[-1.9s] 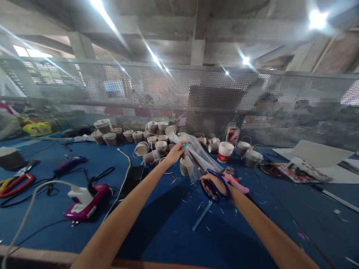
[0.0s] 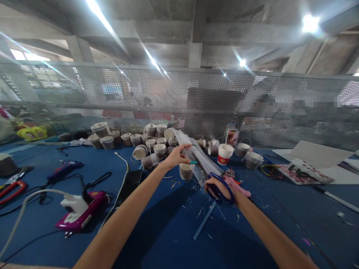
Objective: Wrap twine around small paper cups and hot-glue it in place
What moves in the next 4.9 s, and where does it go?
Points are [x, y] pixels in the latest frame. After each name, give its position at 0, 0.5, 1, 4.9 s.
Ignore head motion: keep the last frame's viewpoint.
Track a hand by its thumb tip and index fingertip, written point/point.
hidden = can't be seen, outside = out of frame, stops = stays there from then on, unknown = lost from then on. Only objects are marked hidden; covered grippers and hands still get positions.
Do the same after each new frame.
left hand: [192, 163]/[192, 145] [192, 162]/[192, 144] [190, 162]/[192, 142] [192, 152]/[192, 144]

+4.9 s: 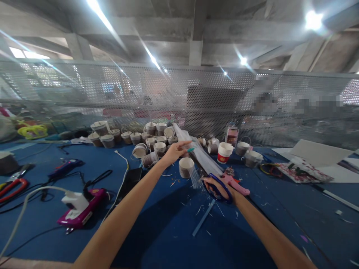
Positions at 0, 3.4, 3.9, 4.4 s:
white mesh sheet: [199, 152] [206, 153] [206, 154] [202, 156]
narrow white mesh strip: [195, 178] [204, 186] stops
left hand: [191, 151]/[192, 143] [191, 166]/[198, 141] [194, 165]/[196, 137] [189, 147]/[188, 132]

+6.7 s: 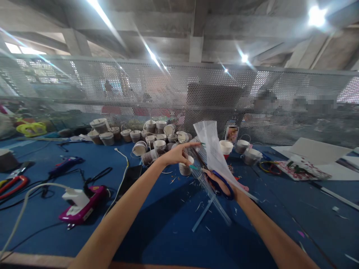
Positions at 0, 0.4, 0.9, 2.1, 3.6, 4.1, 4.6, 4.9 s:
blue-handled scissors: [211, 176] [211, 177] [212, 179] [210, 173] hidden [211, 170] [226, 157] [212, 156]
white mesh sheet: [214, 151] [213, 152] [208, 153] [207, 150] [212, 148] [215, 151] [194, 112] [197, 125]
narrow white mesh strip: [210, 191] [209, 195] [211, 194] [209, 198] [214, 200] [213, 212] [194, 119] [194, 132]
left hand: [191, 165]/[200, 143] [192, 167]/[199, 142] [191, 156]/[194, 141] [187, 165]/[198, 146] [191, 168]/[201, 158] [192, 170]/[202, 154] [183, 122]/[176, 105] [176, 129]/[173, 117]

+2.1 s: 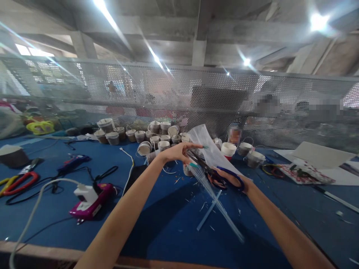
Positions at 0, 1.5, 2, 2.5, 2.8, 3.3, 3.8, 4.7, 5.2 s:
blue-handled scissors: [215, 173] hidden [216, 170] [230, 158] [215, 157] [205, 149] hidden hidden hidden
white mesh sheet: [212, 151] [217, 149] [219, 151] [199, 114] [202, 127] [198, 134] stops
narrow white mesh strip: [214, 197] [219, 200] [219, 211] [199, 120] [200, 133] [199, 132] [199, 126] [198, 142] [201, 155]
left hand: [192, 164]/[204, 147] [197, 168]/[205, 158] [197, 170]/[207, 154] [188, 123]/[181, 107] [181, 130]/[179, 118] [175, 122]/[172, 120] [183, 107]/[180, 103] [176, 142]/[173, 140] [174, 151]/[172, 151]

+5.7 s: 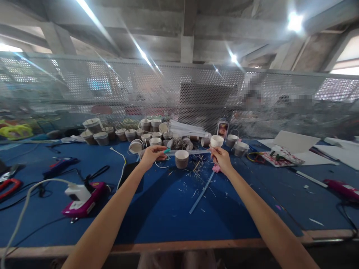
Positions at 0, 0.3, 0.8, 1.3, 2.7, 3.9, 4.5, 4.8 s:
narrow white mesh strip: [191, 152] [194, 165] [191, 172] [203, 181] [201, 186] stops
pink hot glue gun: [217, 168] [217, 168] [221, 162] [236, 147] [212, 150] [205, 151] stops
left hand: [166, 152]/[165, 149] [168, 162]/[168, 160] [163, 161]/[164, 159] [178, 168]/[176, 170] [186, 167]/[186, 161] [186, 170]/[188, 162] stops

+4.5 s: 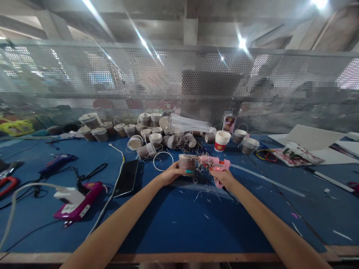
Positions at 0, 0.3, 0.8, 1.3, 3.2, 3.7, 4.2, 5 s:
right hand: [209, 172]/[216, 177] [208, 172]/[215, 178] [206, 170]/[206, 171] [203, 174]/[201, 173] [206, 172]/[204, 168] unknown

